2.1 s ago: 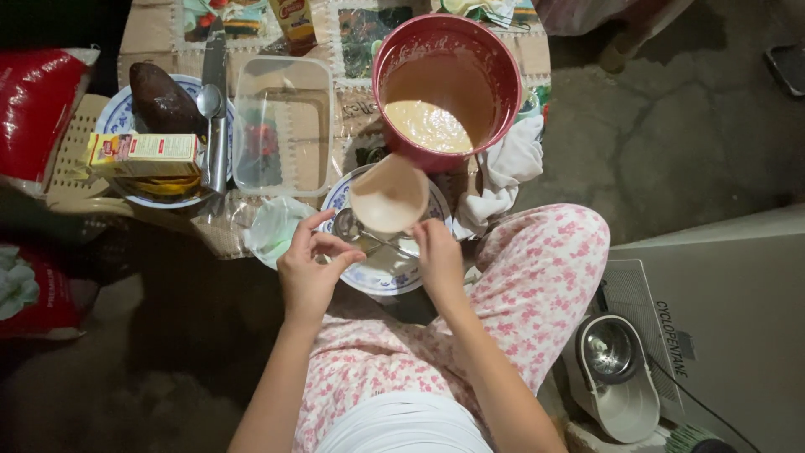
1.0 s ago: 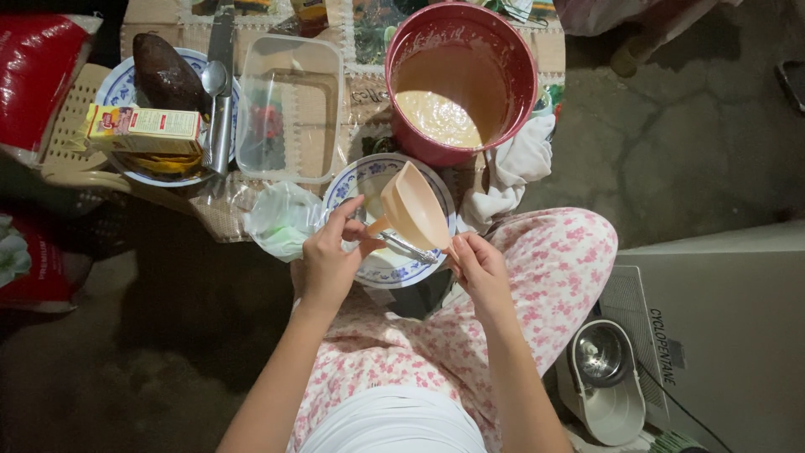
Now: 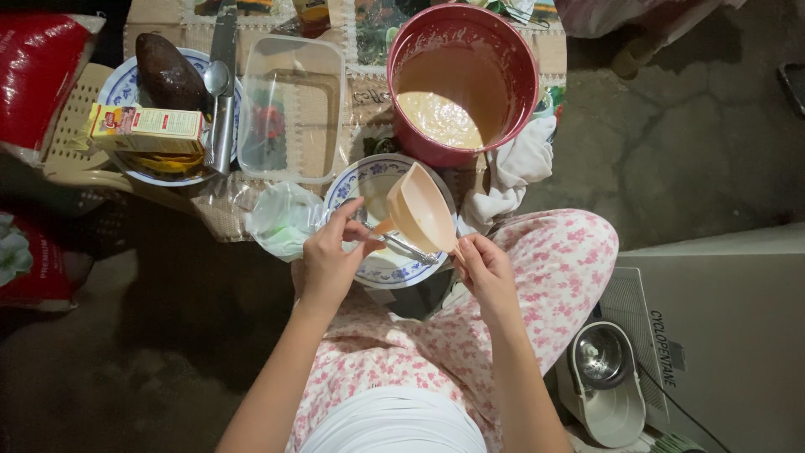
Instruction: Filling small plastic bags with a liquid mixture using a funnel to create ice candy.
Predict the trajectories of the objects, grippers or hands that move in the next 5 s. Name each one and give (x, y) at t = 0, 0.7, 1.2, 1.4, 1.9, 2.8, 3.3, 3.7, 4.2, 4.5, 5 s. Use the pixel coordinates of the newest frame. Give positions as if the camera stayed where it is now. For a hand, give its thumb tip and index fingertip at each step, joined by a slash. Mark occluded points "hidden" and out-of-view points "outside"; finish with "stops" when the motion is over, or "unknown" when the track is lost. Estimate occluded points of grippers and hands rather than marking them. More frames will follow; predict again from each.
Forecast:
peach plastic funnel with handle: (419, 210) (414, 215) (414, 214) (416, 214) (393, 220) (414, 185) (400, 192) (386, 183) (386, 183) (380, 182) (381, 192)
small clear plastic ice candy bag: (364, 242) (361, 244) (361, 243) (361, 243) (346, 236) (322, 223) (348, 233) stops
left hand: (378, 241)/(360, 201) (377, 240)/(360, 200) (380, 243)/(362, 202) (379, 244)/(361, 203) (379, 242)/(349, 191) (334, 220)/(323, 209) (361, 223)/(343, 217) (349, 230)/(343, 218) (357, 237)/(339, 224) (358, 242)/(341, 230) (356, 244)/(340, 231)
right hand: (465, 241)/(451, 254) (461, 242)/(449, 256) (458, 241)/(446, 255) (460, 241)/(447, 254) (439, 241)/(433, 254) (456, 216)/(446, 229) (438, 218)/(429, 230) (427, 204)/(422, 218) (426, 205)/(423, 220) (420, 199)/(419, 211) (422, 207)/(421, 218)

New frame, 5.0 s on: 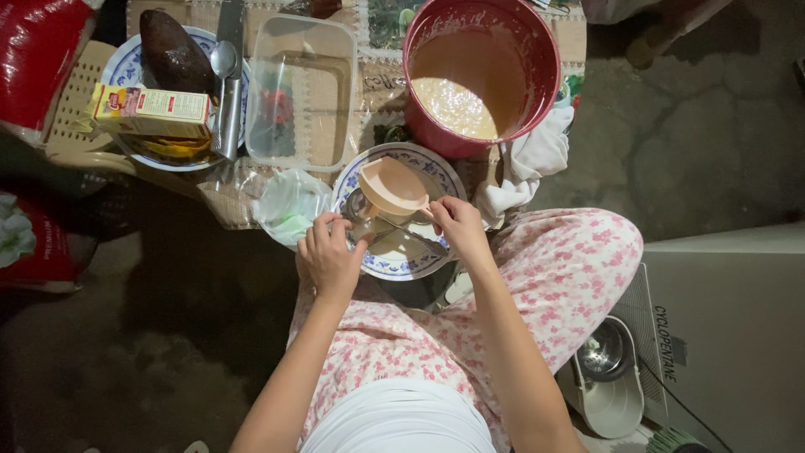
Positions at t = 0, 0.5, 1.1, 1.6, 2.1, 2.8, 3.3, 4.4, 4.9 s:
peach plastic funnel with handle: (391, 189) (383, 202) (359, 211) (280, 206) (260, 197) (283, 169) (353, 100) (367, 98) (367, 80)
long metal serving spoon with round bowl: (392, 225) (392, 225) (392, 225) (392, 225) (386, 237) (410, 210) (486, 81) (482, 82) outside
left hand: (365, 241)/(349, 227) (368, 237)/(352, 230) (335, 235)/(342, 226) (288, 225)/(269, 207) (270, 223)/(267, 207) (288, 200)/(278, 182) (351, 104)/(339, 89) (362, 117)/(350, 96) (368, 104)/(355, 83)
right hand: (432, 205)/(431, 216) (427, 208)/(426, 226) (419, 213)/(419, 222) (442, 183)/(450, 170) (426, 261)/(431, 253) (462, 233)/(462, 229) (497, 89)/(496, 84) (543, 94)/(523, 95) (611, 26)/(585, 27)

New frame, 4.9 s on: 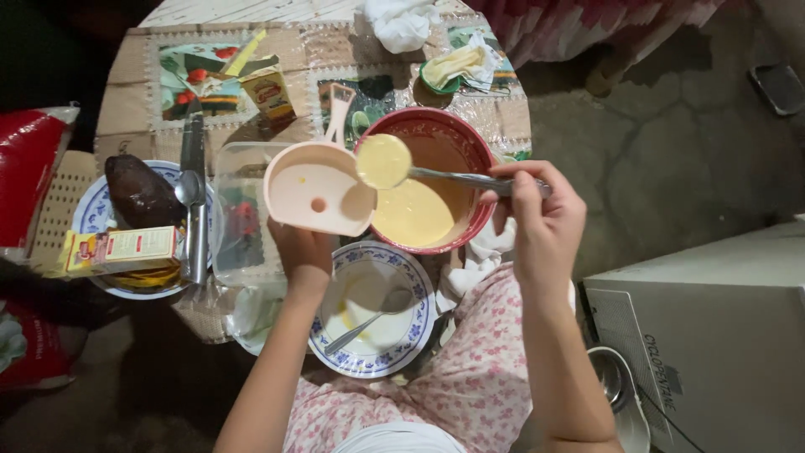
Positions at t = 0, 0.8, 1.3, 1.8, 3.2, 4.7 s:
peach plastic funnel with handle: (318, 190) (302, 188) (304, 169) (315, 178) (282, 200) (292, 163)
long metal serving spoon with round bowl: (434, 175) (279, 236) (294, 221) (379, 185) (422, 195) (269, 283)
left hand: (322, 213)/(307, 193) (318, 219)/(319, 209) (316, 206)/(318, 197) (324, 208)/(317, 194) (298, 228)/(299, 219) (300, 200)/(294, 186)
right hand: (521, 171)/(499, 170) (402, 254)/(390, 238) (419, 240)/(405, 229) (488, 188)/(468, 183) (473, 189)/(457, 191) (392, 236)/(379, 222)

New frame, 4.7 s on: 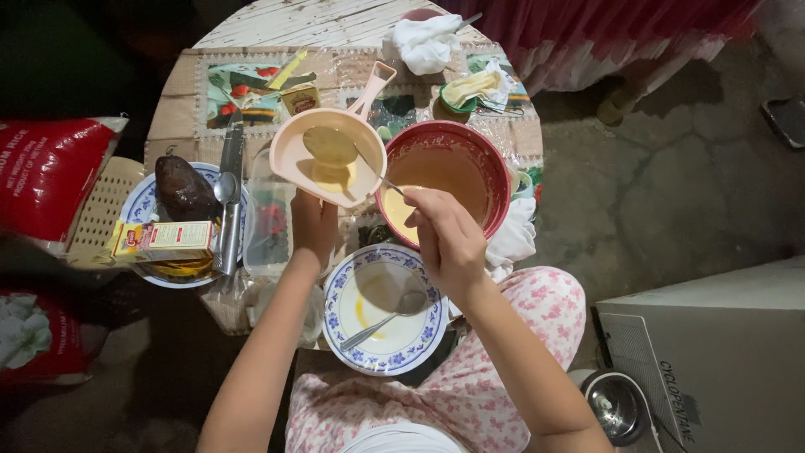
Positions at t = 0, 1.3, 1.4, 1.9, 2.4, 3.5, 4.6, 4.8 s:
peach plastic funnel with handle: (327, 156) (321, 158) (323, 155) (325, 161) (324, 161) (303, 180) (312, 179) (314, 174)
long metal serving spoon with round bowl: (365, 164) (365, 175) (370, 172) (372, 181) (371, 172) (440, 187) (434, 203) (443, 195)
left hand: (332, 190)/(327, 178) (333, 192)/(340, 184) (331, 186)/(333, 184) (331, 191)/(337, 186) (331, 194)/(330, 185) (346, 204)/(348, 200) (336, 201)/(339, 195) (335, 199)/(338, 192)
right hand: (422, 207)/(413, 192) (417, 242)/(411, 220) (429, 238)/(423, 220) (432, 228)/(418, 212) (440, 231)/(425, 214) (457, 197)/(457, 189) (483, 191)/(471, 195) (502, 188)/(488, 188)

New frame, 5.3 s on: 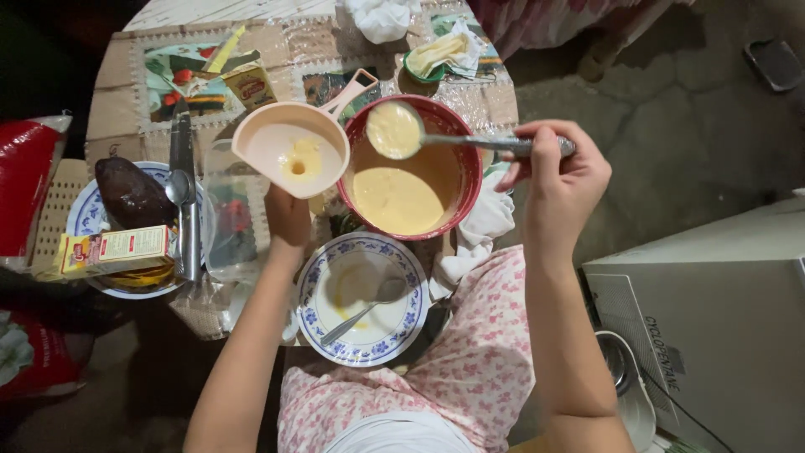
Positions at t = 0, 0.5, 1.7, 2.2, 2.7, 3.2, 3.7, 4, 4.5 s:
peach plastic funnel with handle: (292, 148) (290, 143) (278, 142) (283, 143) (272, 146) (289, 168) (305, 184) (306, 182) (296, 173)
long metal serving spoon with round bowl: (453, 140) (340, 157) (364, 149) (338, 141) (433, 141) (425, 204) (442, 197) (439, 205) (445, 222)
left hand: (300, 180)/(299, 166) (303, 178)/(304, 163) (293, 174)/(293, 163) (297, 177)/(298, 167) (288, 178)/(287, 167) (304, 203)/(305, 191) (321, 221)/(325, 216) (321, 217)/(324, 203) (309, 212)/(312, 198)
right hand: (545, 126)/(520, 130) (405, 159)/(395, 155) (457, 137)/(436, 138) (423, 150)/(408, 146) (524, 162)/(505, 157) (456, 255)/(453, 238) (461, 268)/(467, 246) (463, 268)/(470, 247) (466, 291)/(473, 268)

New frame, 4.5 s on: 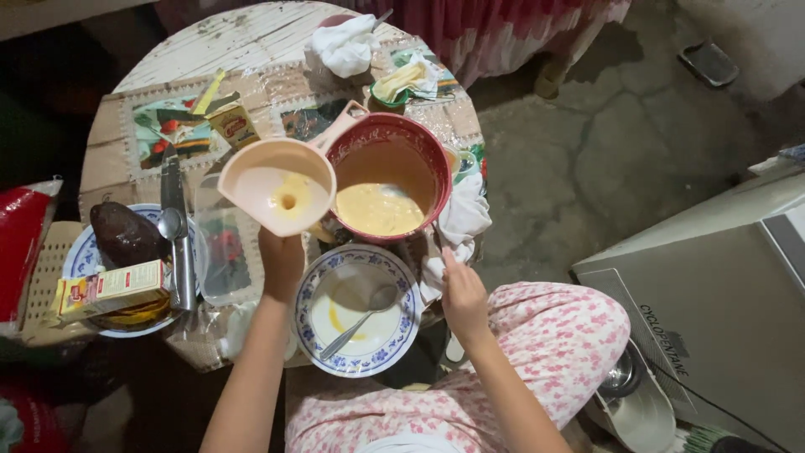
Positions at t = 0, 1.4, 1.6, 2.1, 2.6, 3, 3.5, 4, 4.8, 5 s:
peach plastic funnel with handle: (278, 185) (312, 218) (306, 217) (315, 220) (309, 219) (313, 226) (310, 218) (229, 185) (276, 224) (304, 237)
long metal serving spoon with round bowl: (419, 211) (345, 238) (319, 275) (321, 255) (307, 271) (307, 261) (317, 271) (384, 320) (361, 332) (361, 332)
small clear plastic ice candy bag: hidden hidden hidden hidden hidden hidden hidden (285, 238) (313, 293) (316, 326)
left hand: (293, 219)/(295, 207) (310, 244)/(311, 240) (310, 244)/(308, 234) (306, 246)/(301, 233) (312, 241)/(292, 231) (308, 246)/(306, 237) (302, 245)/(303, 235) (251, 218)/(254, 205) (281, 263)/(282, 246) (300, 271)/(305, 259)
right hand: (447, 273)/(449, 249) (403, 280)/(399, 262) (400, 305)/(388, 281) (400, 301)/(392, 278) (396, 310)/(389, 290) (408, 301)/(397, 277) (400, 295)/(392, 273) (440, 317)/(431, 333) (438, 288)/(448, 276) (395, 267)/(414, 225)

